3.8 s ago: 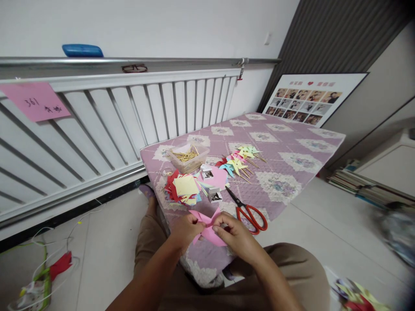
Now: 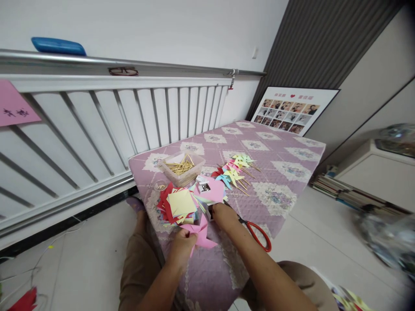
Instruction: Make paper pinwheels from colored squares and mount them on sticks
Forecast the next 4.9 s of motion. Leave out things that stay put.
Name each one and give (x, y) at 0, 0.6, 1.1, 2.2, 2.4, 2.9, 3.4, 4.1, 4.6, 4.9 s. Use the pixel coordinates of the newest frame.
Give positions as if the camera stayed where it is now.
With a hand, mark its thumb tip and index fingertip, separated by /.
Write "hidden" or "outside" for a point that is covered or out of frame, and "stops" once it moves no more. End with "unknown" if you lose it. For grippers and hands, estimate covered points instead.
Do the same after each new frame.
right hand: (216, 213)/(213, 215) (209, 213)/(211, 211) (219, 217)/(220, 223) (229, 243)/(229, 246) (226, 244)/(223, 246) (224, 240)/(227, 243) (211, 235)/(213, 238) (202, 235)/(206, 241) (202, 237)/(200, 242) (201, 239)/(198, 245)

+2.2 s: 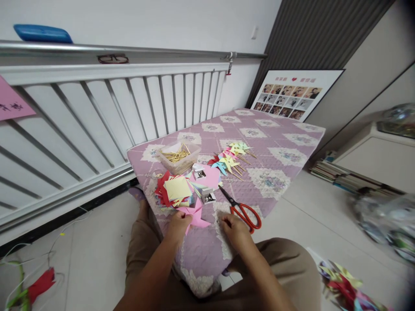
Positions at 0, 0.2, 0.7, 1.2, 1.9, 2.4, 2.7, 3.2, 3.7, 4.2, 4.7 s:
right hand: (223, 221)/(222, 224) (220, 223)/(217, 224) (217, 218)/(220, 221) (204, 214)/(207, 217) (197, 215)/(200, 220) (196, 217)/(195, 221) (195, 218)/(193, 223) (196, 219)/(195, 223) (196, 219)/(198, 223) (197, 218)/(200, 211) (192, 221)/(193, 219)

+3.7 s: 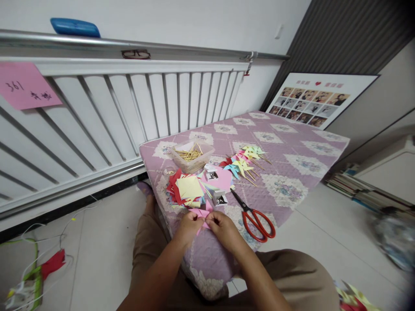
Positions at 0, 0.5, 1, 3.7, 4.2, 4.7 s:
pink paper pinwheel: (203, 216) (206, 217) (208, 220) (211, 219) hidden hidden
right hand: (209, 221)/(210, 226) (209, 220)/(213, 213) (206, 223)/(205, 220) (219, 210)/(218, 219) (218, 170)/(219, 174) (189, 153)/(189, 154)

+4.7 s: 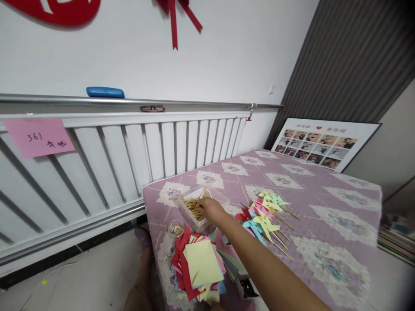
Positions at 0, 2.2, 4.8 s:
right hand: (197, 208)/(197, 208) (322, 305)/(319, 285) outside

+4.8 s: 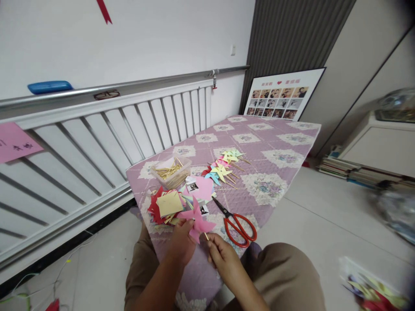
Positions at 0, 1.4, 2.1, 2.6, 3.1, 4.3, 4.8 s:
pink paper pinwheel: (196, 221) (186, 240) (188, 241) (198, 239) (204, 230) (189, 212) (201, 203)
wooden stick: (208, 240) (196, 245) (197, 246) (208, 259) (219, 272) (201, 232) (209, 225)
silver thumbtack: hidden hidden hidden hidden hidden (189, 212) (201, 203)
left hand: (196, 219)/(194, 218) (186, 237)/(187, 240) (188, 237)/(188, 240) (197, 232)/(195, 234) (205, 227)/(204, 226) unknown
right hand: (208, 240)/(203, 244) (195, 248)/(200, 257) (200, 249)/(202, 259) (203, 247)/(206, 257) (204, 238)/(207, 248) (208, 243)/(209, 250) (211, 234)/(212, 242)

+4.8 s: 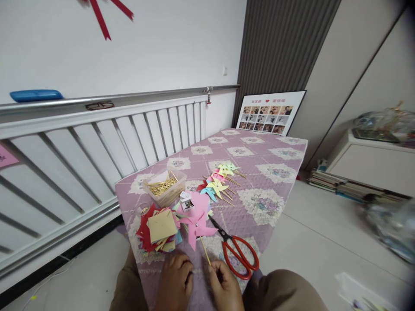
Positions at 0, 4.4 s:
pink paper pinwheel: (196, 225) (226, 178)
wooden stick: (206, 251) (239, 185)
left hand: (187, 275)/(195, 271) (185, 197)/(192, 200)
right hand: (208, 265)/(208, 273) (247, 189)/(245, 190)

